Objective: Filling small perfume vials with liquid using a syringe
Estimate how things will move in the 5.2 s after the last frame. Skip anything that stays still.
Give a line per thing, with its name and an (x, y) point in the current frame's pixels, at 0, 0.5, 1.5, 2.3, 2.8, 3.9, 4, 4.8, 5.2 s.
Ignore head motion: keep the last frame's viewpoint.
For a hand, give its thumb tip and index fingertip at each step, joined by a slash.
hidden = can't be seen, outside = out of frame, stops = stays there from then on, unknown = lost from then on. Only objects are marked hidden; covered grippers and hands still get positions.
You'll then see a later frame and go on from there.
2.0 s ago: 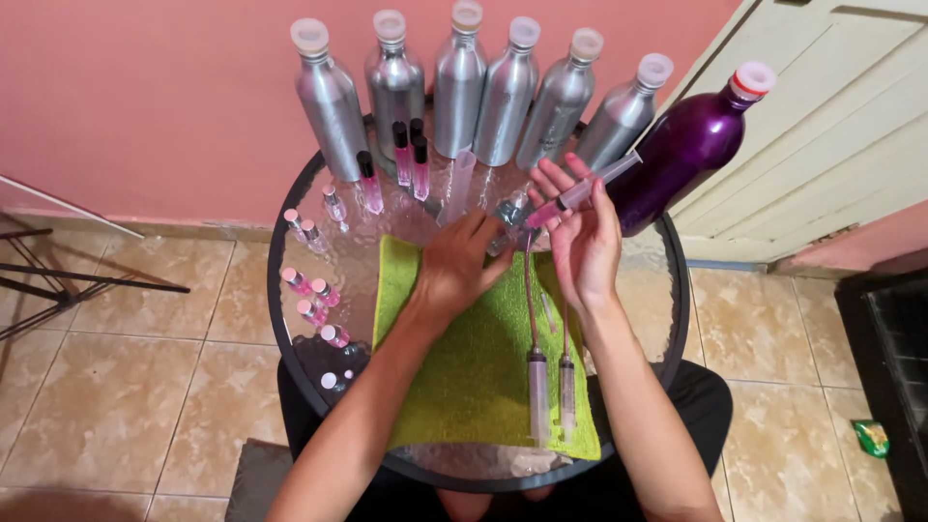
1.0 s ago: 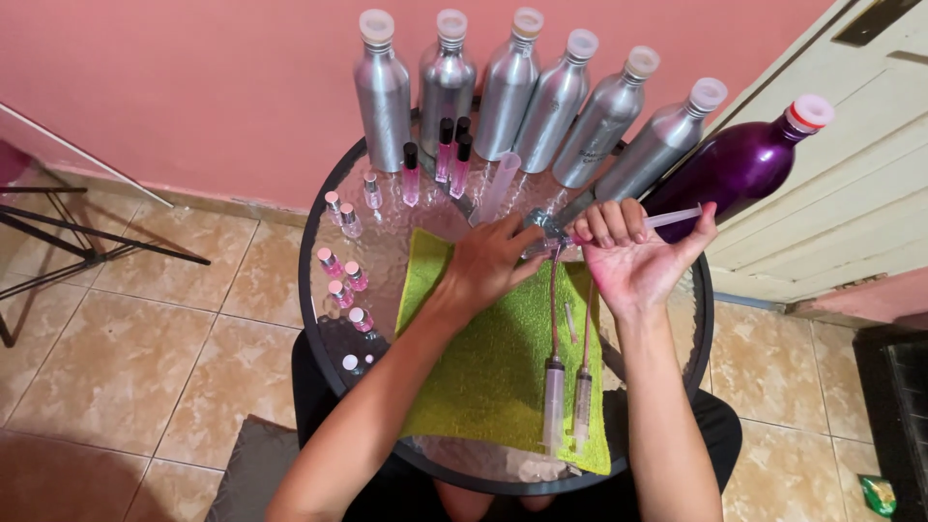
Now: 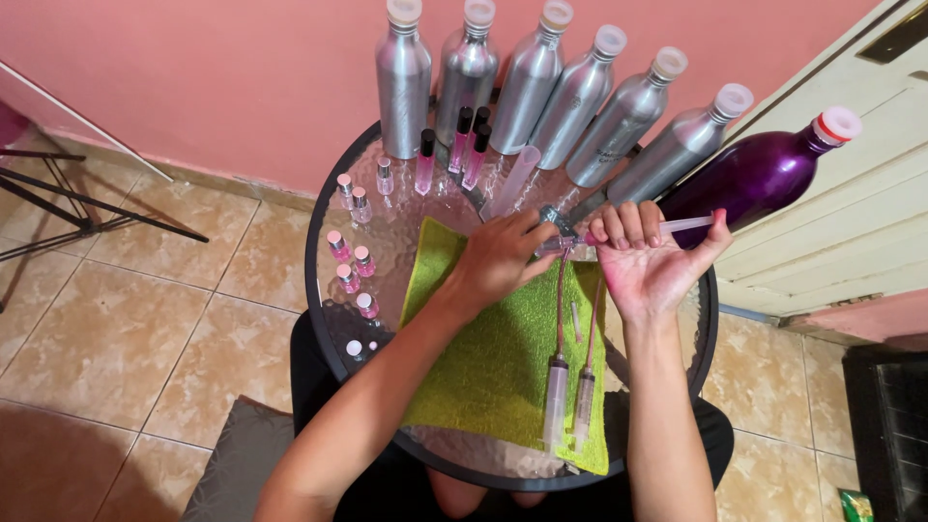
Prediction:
left hand: (552, 252)/(553, 233) (551, 254)/(553, 235) (553, 258)/(551, 238) (556, 256)/(551, 239) (558, 258)/(545, 241) (564, 263)/(553, 244) stops
right hand: (728, 215)/(663, 244) (723, 212)/(665, 244) (716, 207)/(663, 240) (717, 207)/(649, 210) (718, 208)/(650, 230) (713, 198)/(667, 231) (706, 196)/(662, 230) (722, 199)/(681, 229) (716, 198)/(679, 227)

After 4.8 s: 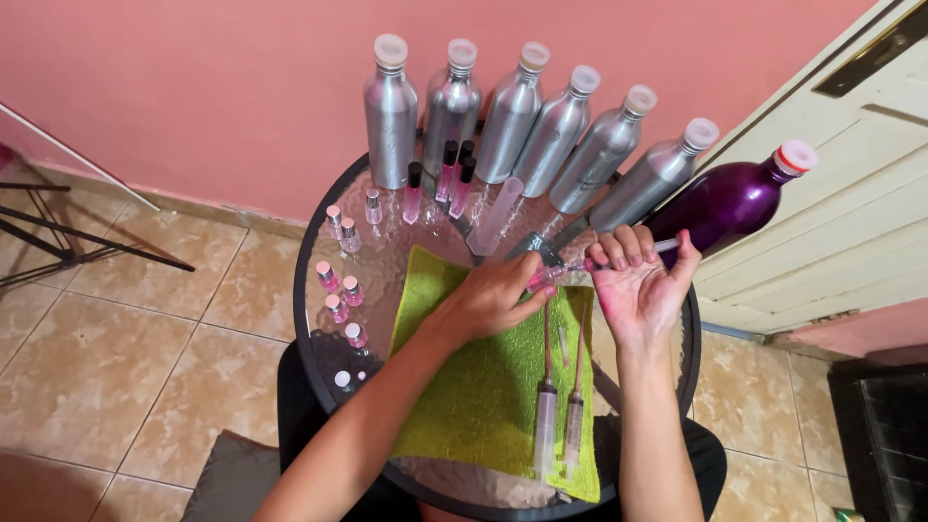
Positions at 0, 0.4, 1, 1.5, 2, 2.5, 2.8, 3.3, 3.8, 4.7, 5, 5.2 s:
plastic syringe with pink tip: (626, 254) (624, 254) (614, 257) (604, 260) (591, 262) (592, 263) (593, 262) (603, 253) (602, 252) (603, 267) (602, 258) (590, 252)
small clear glass vial: (541, 276) (542, 277) (538, 276) (538, 277) (537, 279) (539, 279) (540, 279) (545, 286) (547, 290) (556, 305) (551, 293) (544, 284)
left hand: (549, 295)/(538, 273) (548, 294)/(541, 276) (541, 293)/(541, 270) (542, 297)/(544, 276) (542, 296)/(543, 270) (543, 296)/(544, 276) (544, 295)/(544, 276) (550, 304)/(549, 284) (553, 305)/(547, 286) (561, 314)/(562, 295) (553, 308)/(551, 285) (548, 301)/(544, 274)
right hand: (692, 230)/(656, 258) (687, 228)/(654, 257) (676, 235)/(639, 266) (656, 239)/(623, 272) (643, 241)/(609, 274) (641, 241)/(610, 274) (645, 240)/(612, 271) (663, 233)/(624, 226) (637, 229)/(618, 213) (643, 234)/(625, 224) (641, 232)/(628, 212) (626, 231)/(615, 211)

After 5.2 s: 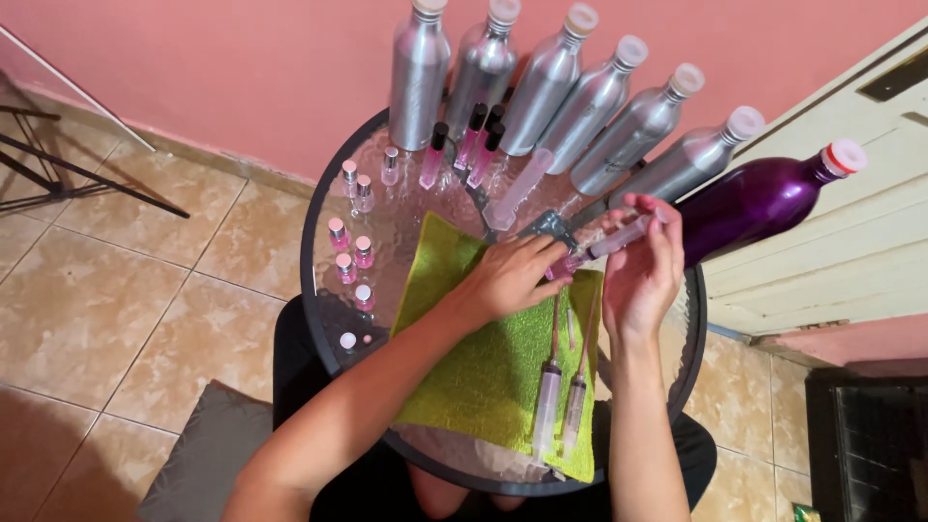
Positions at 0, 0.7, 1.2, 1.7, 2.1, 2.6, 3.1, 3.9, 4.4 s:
plastic syringe with pink tip: (618, 239) (586, 247) (599, 244) (591, 244) (596, 247) (587, 244) (586, 241) stops
small clear glass vial: (561, 268) (545, 279) (558, 270) hidden hidden hidden hidden hidden hidden
left hand: (563, 286)/(562, 258) (551, 302)/(551, 265) (572, 288)/(562, 264) (573, 273)/(570, 250) (580, 275)/(569, 258) (574, 272)/(568, 255) (577, 273)/(565, 251) (570, 264)/(561, 253) (573, 267)/(564, 255)
right hand: (660, 222)/(649, 199) (612, 228)/(595, 219) (612, 236)/(596, 227) (586, 246)/(582, 217) (586, 237)/(591, 226) (572, 238)/(583, 230) (579, 238)/(577, 236) (581, 230)/(573, 226) (585, 228)/(577, 225)

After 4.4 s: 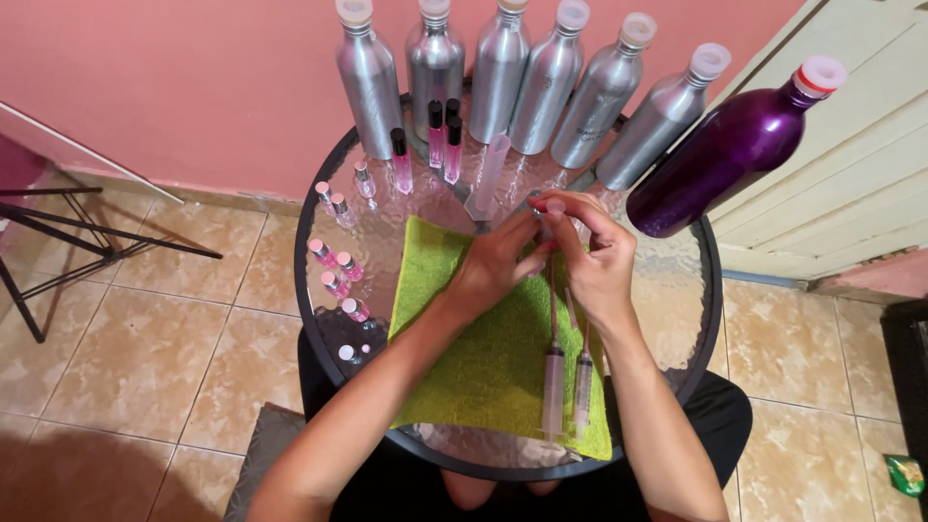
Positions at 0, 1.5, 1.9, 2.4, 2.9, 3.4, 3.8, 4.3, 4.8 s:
left hand: (555, 248)/(545, 237) (555, 255)/(548, 239) (557, 254)/(550, 244) (559, 256)/(545, 245) (570, 251)/(560, 210) (566, 245)/(557, 231) (567, 246)/(552, 241) stops

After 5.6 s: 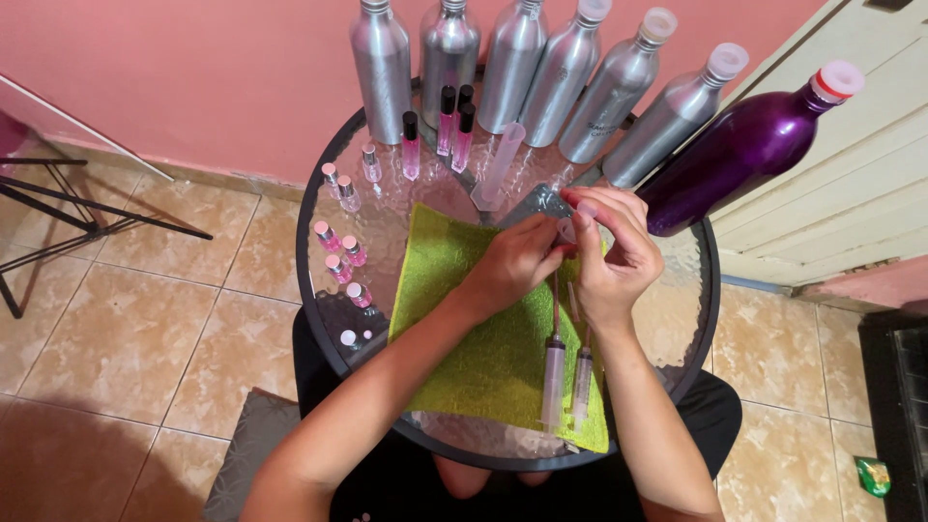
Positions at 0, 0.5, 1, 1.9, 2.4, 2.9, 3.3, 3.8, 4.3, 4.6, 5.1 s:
plastic syringe with pink tip: (574, 223) (576, 222) (576, 224) (572, 219) (606, 199) (624, 187) (623, 186) (621, 185) (624, 183) stops
small clear glass vial: hidden hidden hidden (537, 259) (530, 231) (530, 214) (530, 212) (526, 203) (529, 199) (532, 203) (531, 212)
left hand: (571, 249)/(565, 239) (571, 249)/(565, 239) (574, 246)/(561, 241) (558, 271)/(547, 228) (530, 256)/(536, 215) (534, 220)/(526, 197) (533, 214)/(531, 195) (532, 212)/(529, 188) (529, 206)/(538, 174) (535, 211)/(544, 186) (536, 220)/(536, 199)
right hand: (573, 208)/(571, 205) (574, 205)/(571, 204) (575, 206)/(573, 203) (580, 199)/(572, 202) (629, 191)/(623, 169) (664, 181)/(641, 156) (661, 184)/(637, 154) (655, 186)/(634, 159) (662, 183)/(638, 159) (658, 185)/(634, 161) (655, 182)/(628, 155)

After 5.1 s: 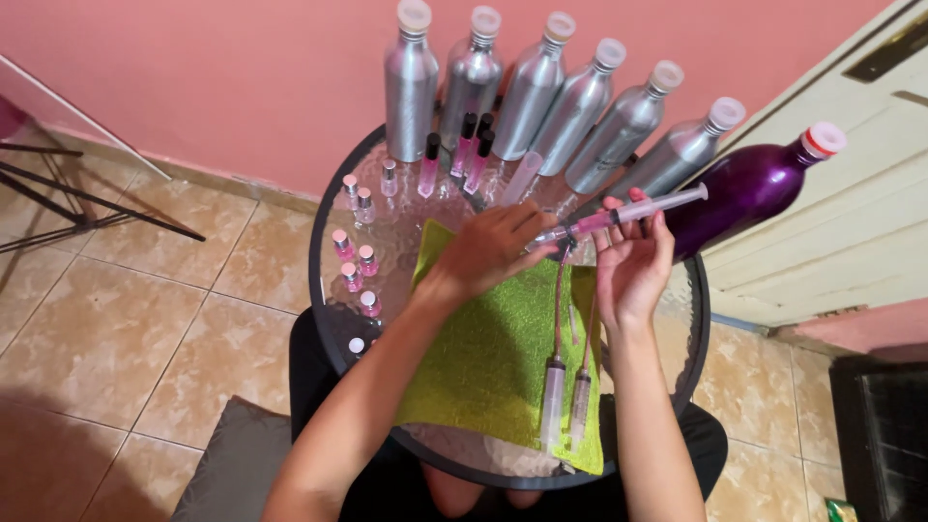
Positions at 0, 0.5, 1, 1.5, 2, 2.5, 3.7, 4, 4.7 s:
plastic syringe with pink tip: (631, 212) (638, 216) (634, 218) (632, 218) (634, 220) (631, 222) (634, 230) stops
right hand: (663, 218)/(637, 192) (670, 223)/(644, 207) (665, 225)/(654, 208) (663, 225)/(652, 216) (664, 229)/(654, 215) (658, 226)/(647, 201) (661, 234)/(633, 212) (664, 232)/(638, 217) (670, 230)/(642, 220)

